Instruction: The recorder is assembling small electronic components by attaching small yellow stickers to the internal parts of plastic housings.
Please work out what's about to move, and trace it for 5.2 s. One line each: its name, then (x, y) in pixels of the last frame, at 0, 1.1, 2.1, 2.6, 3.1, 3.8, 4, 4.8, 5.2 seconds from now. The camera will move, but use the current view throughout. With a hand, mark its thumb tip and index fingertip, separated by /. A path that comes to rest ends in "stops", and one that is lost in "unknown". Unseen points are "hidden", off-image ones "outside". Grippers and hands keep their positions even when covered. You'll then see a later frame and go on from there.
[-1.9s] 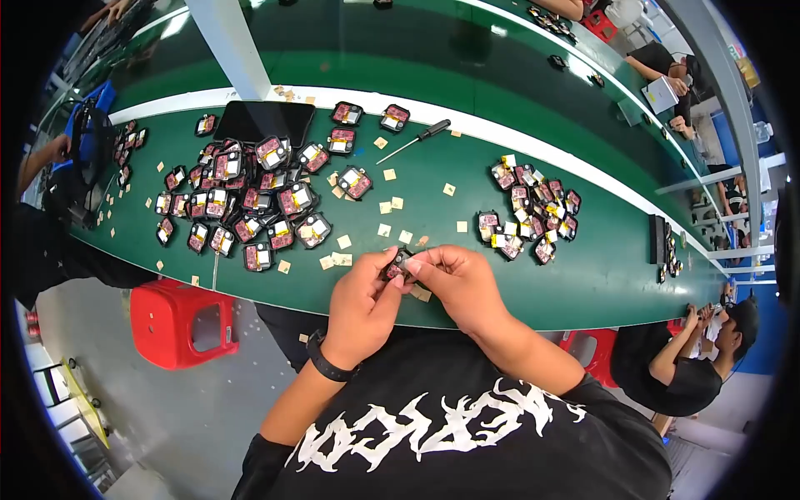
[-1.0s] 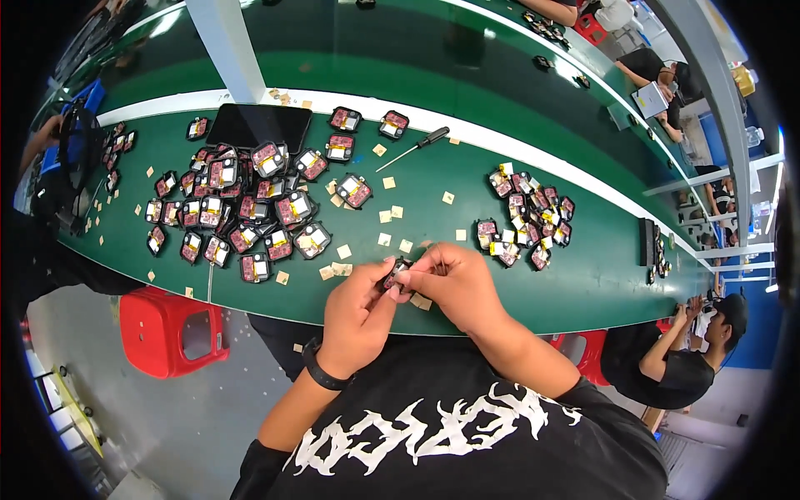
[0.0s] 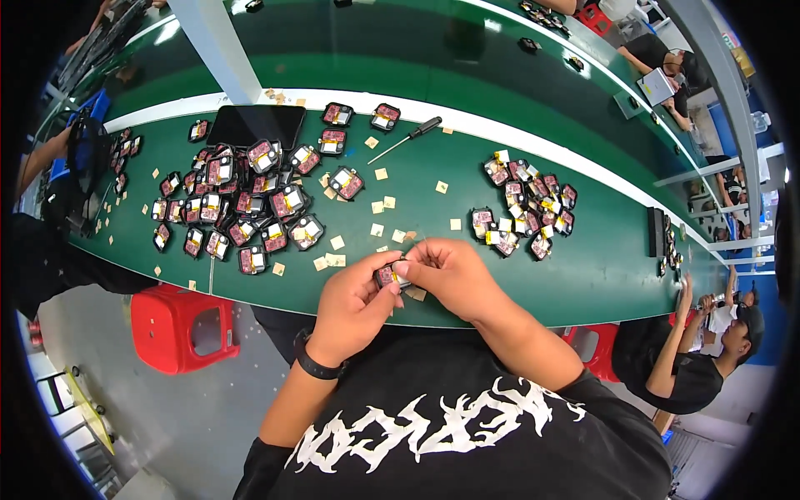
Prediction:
metal tweezers: hidden (414, 293) (436, 329) (476, 299) (470, 286) (461, 265) (453, 261) (432, 272) (426, 274)
black housing with pink circuit board: (394, 274) (403, 272) (353, 271) (177, 176) hidden hidden hidden hidden hidden
black housing with pink circuit board: (481, 222) (481, 222) (481, 222) (481, 222) (475, 222) (410, 269) stops
pale yellow sticker backing square: hidden hidden (443, 320) (449, 287) (449, 287) (449, 287) (449, 287) hidden hidden
left hand: (396, 288)/(400, 254) (392, 274)/(405, 260) (345, 280)/(354, 253) (172, 177)/(172, 168) (179, 171)/(172, 163) (410, 279)/(415, 254) (407, 273)/(413, 244) (404, 267)/(410, 248) (405, 269)/(414, 253)
right hand: (397, 266)/(403, 277) (429, 289)/(418, 275) (439, 332)/(452, 321) (465, 305)/(491, 309) (470, 242)/(479, 207) (470, 277)/(461, 260) (467, 271)/(461, 259) (445, 283)/(452, 278) (441, 283)/(445, 279)

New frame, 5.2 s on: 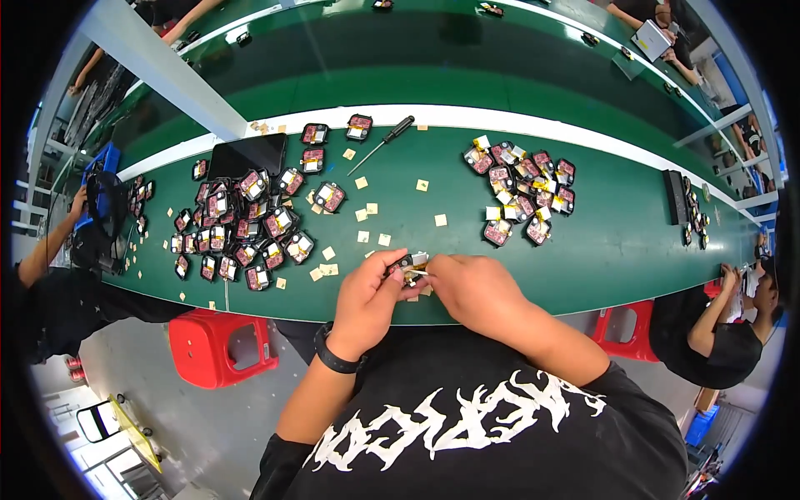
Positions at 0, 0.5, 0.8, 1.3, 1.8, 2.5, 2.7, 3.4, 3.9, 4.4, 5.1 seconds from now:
metal tweezers: (420, 272) (453, 272) (442, 264) (440, 265) (442, 247) (445, 265) (447, 276) (439, 290) (508, 180) (479, 209) (435, 252)
black housing with pink circuit board: (406, 267) (405, 268) (407, 270) (404, 269) (401, 275) (404, 283) (404, 299) (401, 316) (228, 222) (195, 222) hidden
black housing with pink circuit board: (479, 159) (479, 159) (479, 159) (479, 159) (479, 159) (479, 159) (479, 159) (479, 159) (479, 159) (470, 165) (387, 259)
pale yellow sticker backing square: hidden (435, 262) (421, 252) (422, 250) (428, 227) (429, 239) (428, 252) (431, 263) (495, 161) (464, 191) (416, 236)
left hand: (398, 270)/(407, 253) (401, 271)/(410, 248) (404, 274)/(409, 256) (402, 275)/(405, 256) (399, 284)/(406, 259) (408, 294)/(406, 274) (408, 307)/(408, 290) (389, 320)/(404, 302) (222, 229)/(220, 221) (204, 217)/(188, 214) (401, 282)/(384, 235)
right hand: (435, 281)/(440, 276) (436, 286)/(437, 267) (424, 274)/(426, 265) (417, 275)/(416, 275) (411, 273)/(425, 267) (412, 284)/(419, 281) (413, 292)/(423, 294) (408, 313)/(419, 310) (481, 194)/(497, 184) (470, 183)/(477, 164) (404, 274)/(415, 249)

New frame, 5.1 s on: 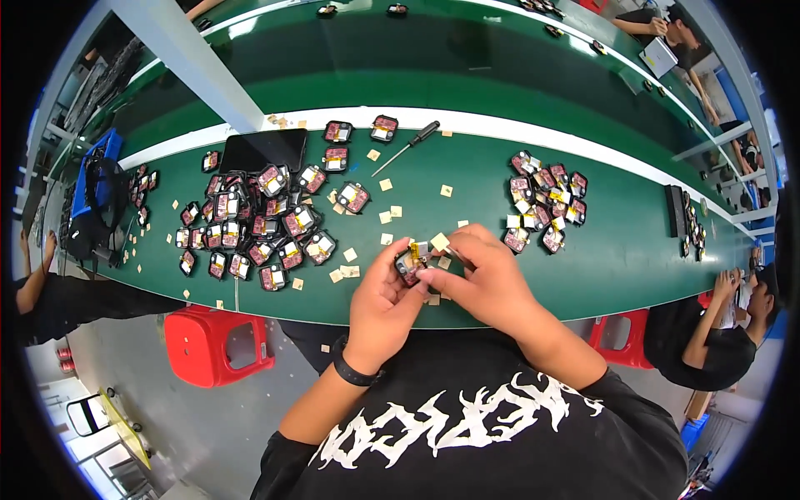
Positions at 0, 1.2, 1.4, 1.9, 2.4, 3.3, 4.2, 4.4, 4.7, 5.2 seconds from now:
metal tweezers: (460, 257) (449, 287) (454, 292) (445, 291) (445, 293) (463, 281) (450, 293) (453, 296) (453, 294) hidden
black housing with pink circuit board: (411, 262) (428, 290) (423, 291) (429, 296) (430, 295) (423, 297) (423, 291) (422, 293) stops
pale yellow sticker backing square: (440, 241) (445, 262) (445, 262) (445, 262) (445, 262) (445, 262) (445, 262) (445, 262) (445, 262) hidden
pale yellow sticker backing square: hidden hidden hidden hidden (431, 291) (451, 265) (436, 279) (434, 283) hidden hidden
left hand: (423, 285)/(408, 238) (427, 302)/(431, 270) (422, 299)/(434, 269) (427, 306)/(435, 271) (427, 305)/(435, 272) (424, 305)/(435, 277) (423, 300)/(427, 276) (421, 299)/(431, 275) (421, 305)/(429, 273) (414, 314)/(429, 277)
right hand: (429, 278)/(439, 254) (459, 291)/(461, 286) (459, 297)/(463, 293) (455, 298)/(463, 293) (458, 300)/(465, 295) (452, 289)/(455, 278) (443, 295)/(441, 291) (441, 299)/(438, 296) (434, 297)/(430, 298) (422, 296)/(438, 293)

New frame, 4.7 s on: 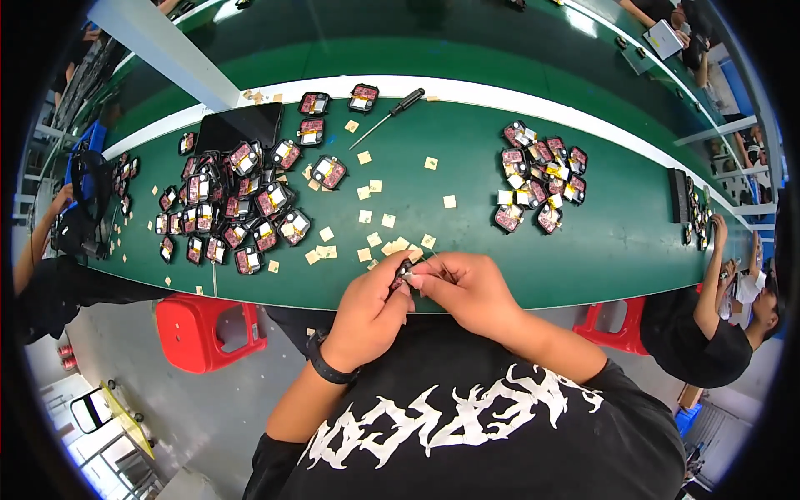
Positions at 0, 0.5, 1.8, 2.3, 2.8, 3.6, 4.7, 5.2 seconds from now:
metal tweezers: (438, 276) hidden hidden hidden (443, 333) (434, 332) (420, 329) (432, 304)
black housing with pink circuit board: (402, 276) (399, 281) (403, 303) (386, 303) (390, 305) (415, 313) (406, 313) (373, 290)
left hand: (403, 287)/(412, 253) (395, 297)/(412, 257) (384, 313)/(409, 269) (367, 314)/(393, 266) (370, 313)/(397, 268) (396, 318)/(421, 278) (386, 309)/(409, 279) (367, 298)/(375, 267)
right hand: (416, 279)/(413, 280) (404, 278)/(422, 275) (414, 306)/(423, 291) (422, 298)/(444, 294) (460, 330)/(455, 316) (467, 333)/(455, 316) (462, 334)/(455, 320) (466, 306)/(455, 288)

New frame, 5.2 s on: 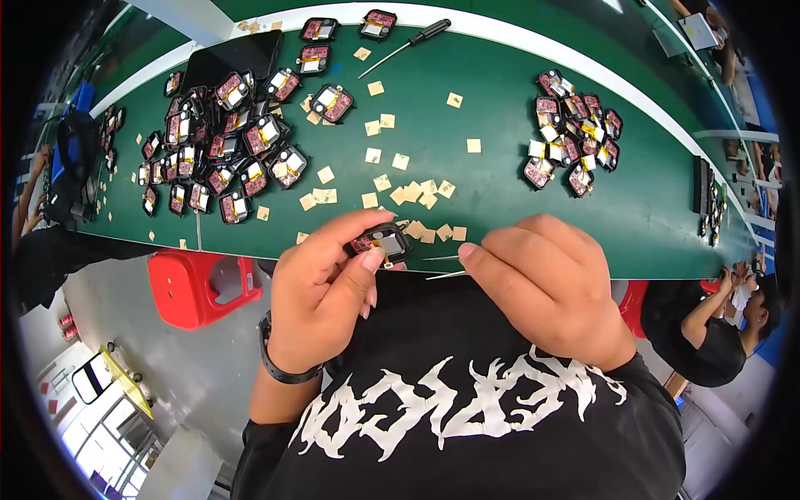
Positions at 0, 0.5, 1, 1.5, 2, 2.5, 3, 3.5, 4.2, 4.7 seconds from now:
metal tweezers: (450, 266) (423, 283) (412, 288) (416, 275) (545, 197) (530, 200) (524, 219) (528, 226) (475, 193) (473, 195)
black housing with pink circuit board: (379, 245) (385, 256) (401, 269) (387, 256) (170, 161) hidden hidden hidden hidden hidden
black housing with pink circuit board: (538, 171) (538, 171) (538, 171) (538, 171) (541, 177) (509, 207) (485, 222) (461, 199) (443, 186) (443, 187)
left hand: (371, 254)/(383, 216) (362, 283)/(382, 219) (367, 297)/(399, 233) (365, 280)/(390, 225) (170, 168)/(164, 154) (151, 144)/(138, 141) (465, 239)/(456, 196) (471, 201)/(463, 186) (435, 195)/(434, 183) (434, 187)/(435, 180)
right hand: (489, 271)/(481, 250) (469, 289)/(451, 265) (455, 296)/(438, 276) (462, 286)/(456, 271) (536, 201)/(548, 181) (500, 225)/(516, 214) (505, 218)/(517, 193) (518, 227)/(523, 227) (471, 208)/(487, 207) (468, 212)/(481, 202)

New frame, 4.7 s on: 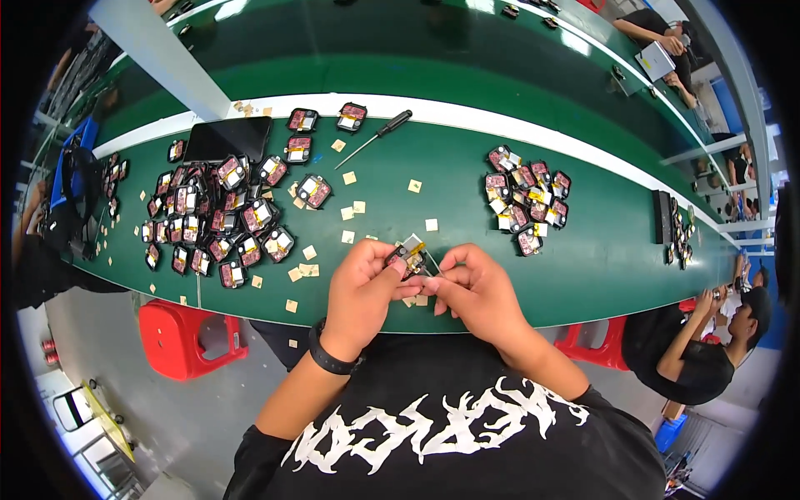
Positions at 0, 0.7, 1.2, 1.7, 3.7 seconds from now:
black housing with pink circuit board: (408, 260) (412, 262) (412, 259) (414, 259) (422, 268)
left hand: (400, 260)/(401, 254) (406, 267)/(406, 260) (406, 264)/(413, 247) (408, 264)/(414, 246) (411, 275)/(422, 257)

